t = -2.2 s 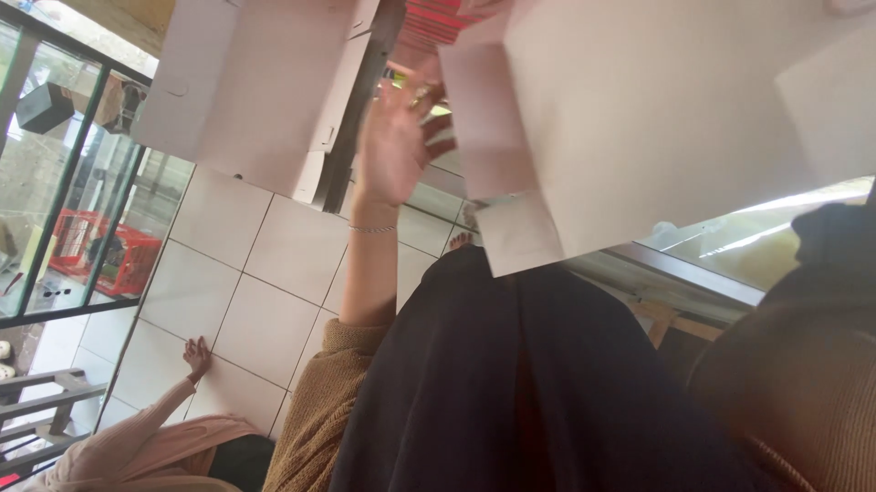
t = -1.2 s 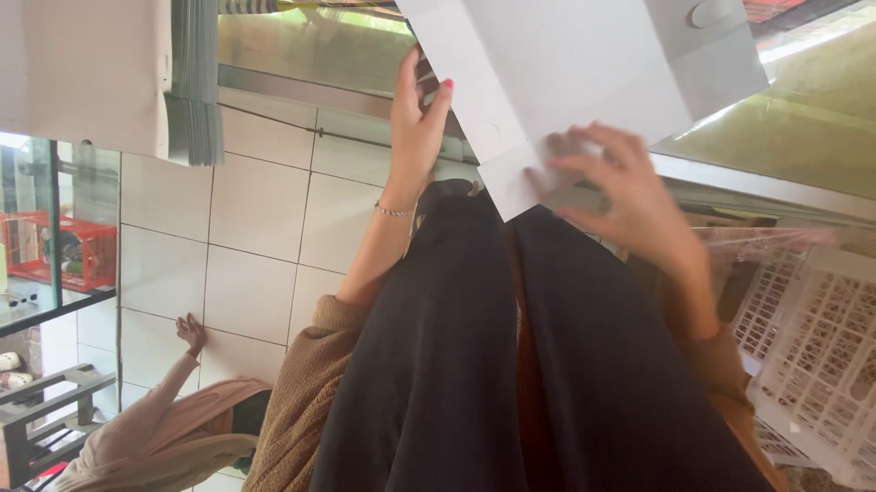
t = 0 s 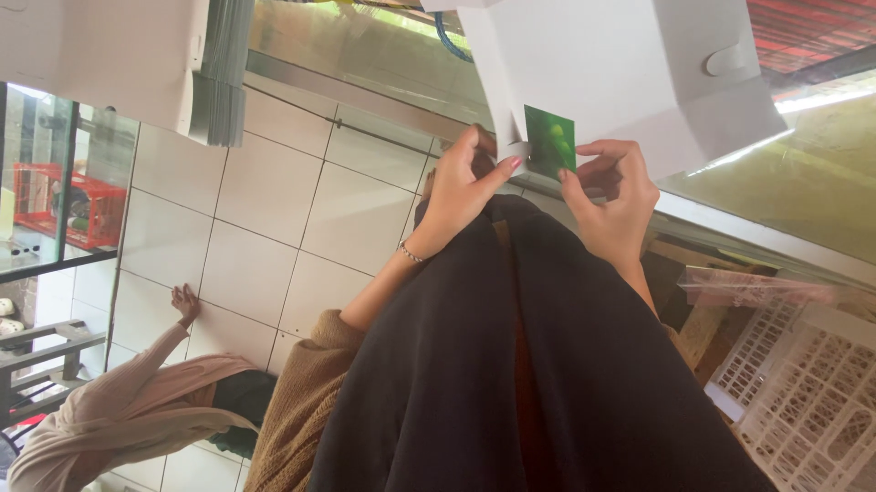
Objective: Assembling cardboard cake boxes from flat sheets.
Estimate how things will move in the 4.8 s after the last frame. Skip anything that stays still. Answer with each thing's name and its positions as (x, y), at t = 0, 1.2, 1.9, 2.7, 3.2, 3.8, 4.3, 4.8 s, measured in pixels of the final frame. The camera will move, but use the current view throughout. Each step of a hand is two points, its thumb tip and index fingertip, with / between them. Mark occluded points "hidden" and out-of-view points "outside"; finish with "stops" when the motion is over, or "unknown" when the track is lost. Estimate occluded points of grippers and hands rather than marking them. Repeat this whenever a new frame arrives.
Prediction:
white cardboard cake box sheet with green print: (616, 75) (618, 80) (603, 80) (602, 82) (576, 82) (576, 73) (521, 75) (446, 82)
left hand: (516, 161)/(497, 156) (534, 157)/(510, 154) (529, 163)/(499, 156) (519, 167)/(494, 152) (509, 185)/(467, 156) (497, 166)/(472, 152) (436, 130)/(421, 122) (345, 110)/(321, 95)
right hand: (564, 168)/(585, 150) (546, 164)/(558, 137) (532, 175)/(544, 143) (539, 166)/(534, 140) (514, 164)/(506, 154) (500, 155)/(500, 130) (534, 126)/(533, 114) (568, 108)/(562, 113)

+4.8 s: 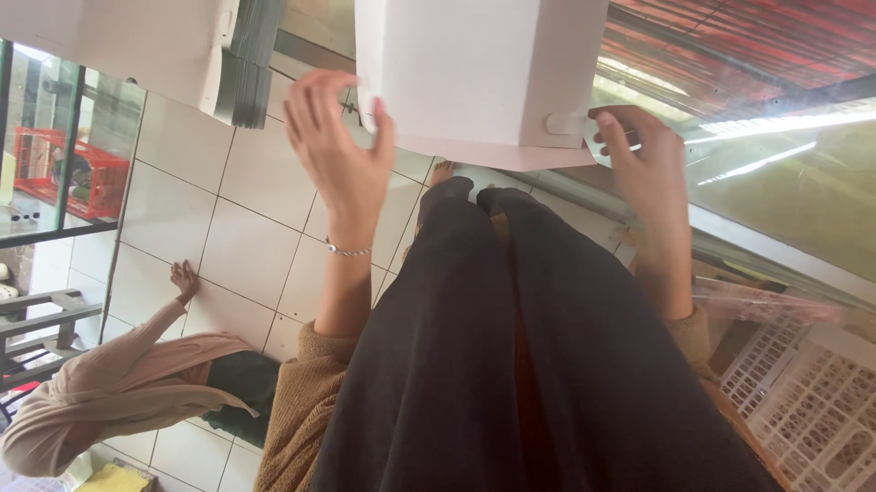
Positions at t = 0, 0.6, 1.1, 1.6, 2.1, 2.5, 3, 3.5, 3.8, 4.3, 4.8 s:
white cardboard cake box sheet with green print: (479, 79) (449, 67) (434, 66) (431, 67) (431, 67) (431, 71) (430, 75) (443, 71) (447, 69) (455, 67) (462, 65)
left hand: (380, 102)/(358, 86) (487, 146)/(473, 146) (477, 134)/(472, 113) (474, 156)/(464, 105) (483, 161)/(475, 134) (474, 161)/(474, 131) (472, 158)/(480, 124) (493, 161)/(501, 125) (501, 164)/(509, 127) (506, 138)/(494, 140) (506, 132)/(491, 140)
right hand: (604, 113)/(595, 118) (550, 134)/(556, 143) (514, 146)/(516, 150) (509, 148)/(510, 152) (507, 149)/(510, 153) (508, 148)/(512, 153) (505, 148)/(510, 153) (512, 143)/(514, 152) (515, 142)/(522, 150) (517, 138)/(531, 146) (530, 142)/(540, 144)

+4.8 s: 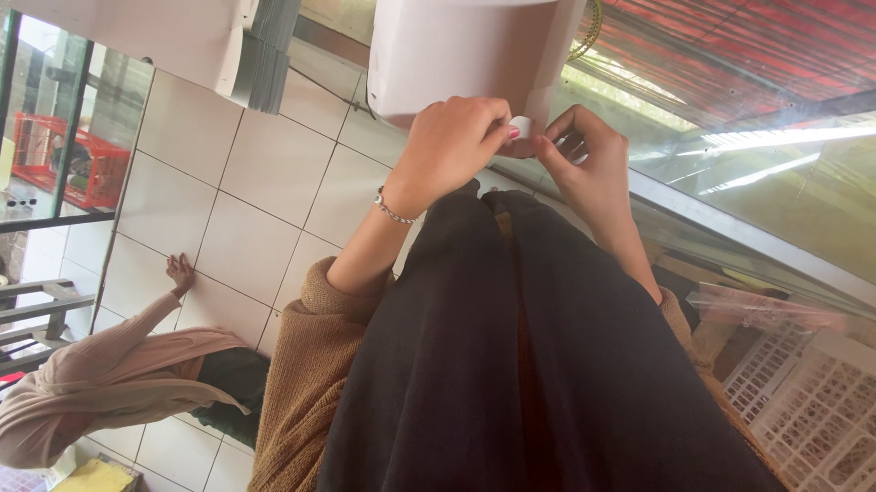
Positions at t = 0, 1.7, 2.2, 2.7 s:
white cardboard cake box sheet with green print: (472, 57) (516, 65) (557, 103) (636, 104)
left hand: (514, 127)/(498, 134) (345, 39)/(374, 10) unknown
right hand: (538, 138)/(547, 141) (581, 158)/(582, 143) (677, 123)/(763, 33) (745, 75)/(791, 59)

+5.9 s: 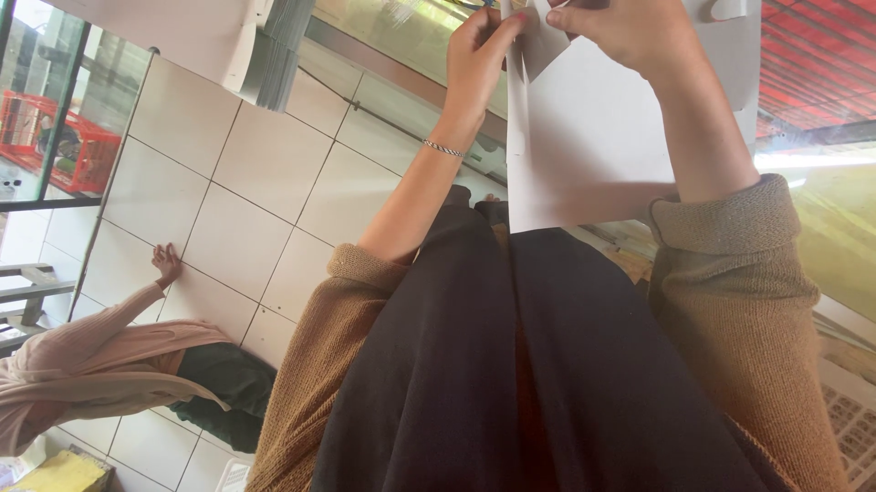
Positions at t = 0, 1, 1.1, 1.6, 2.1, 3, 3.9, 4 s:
white cardboard cake box sheet with green print: (623, 109) (620, 104) (620, 104) (624, 100) (610, 93) (584, 114) (575, 110) (567, 107)
left hand: (518, 18)/(519, 31) (542, 34)/(514, 9) (540, 36)/(515, 11) (537, 36)/outside (519, 8)/outside (677, 80)/(617, 80) unknown
right hand: (554, 14)/(561, 3) (541, 13)/(547, 17) (543, 14)/(547, 17) (538, 29)/(541, 19) (594, 84)/(615, 48) (714, 35)/(739, 21) (704, 64)/(708, 51) (709, 67)/(717, 55)

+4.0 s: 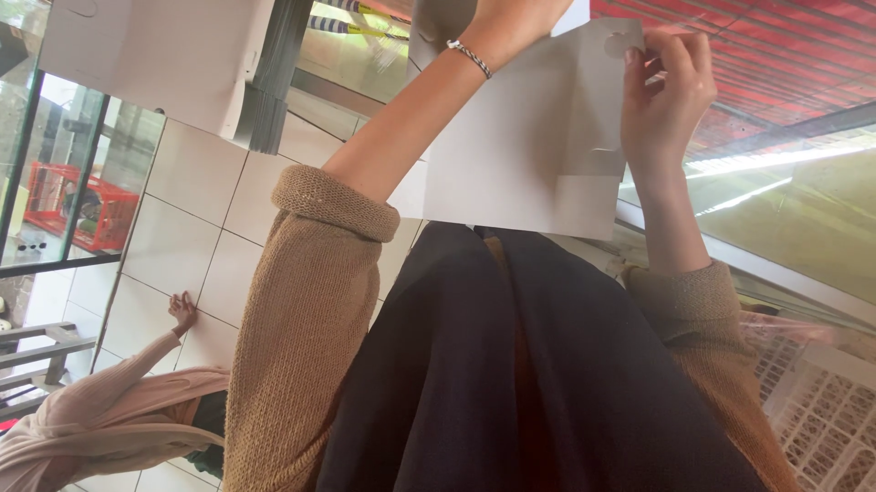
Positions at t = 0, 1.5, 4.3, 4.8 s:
white cardboard cake box sheet with green print: (520, 109) (493, 103) (475, 102) (477, 101)
left hand: outside/(546, 9) (579, 23)/(582, 14) unknown
right hand: (639, 58)/(642, 45) (610, 16)/(611, 23) (570, 28)/(589, 29) (561, 30)/(583, 29)

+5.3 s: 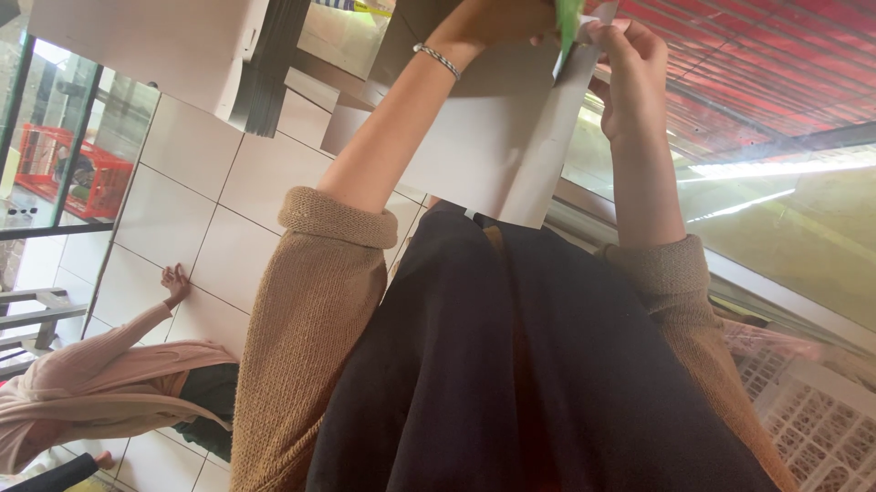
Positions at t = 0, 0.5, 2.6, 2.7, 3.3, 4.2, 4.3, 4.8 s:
white cardboard cake box sheet with green print: (479, 98) (478, 98) (496, 83) (494, 79) (526, 73) (514, 60) (517, 58) (509, 63)
left hand: (564, 19)/(557, 28) (572, 5)/(565, 30) (415, 40)/(397, 7) (417, 35)/(401, 10) (438, 47)/outside (410, 36)/(400, 25) (409, 34)/(399, 25) (429, 98)/(412, 77)

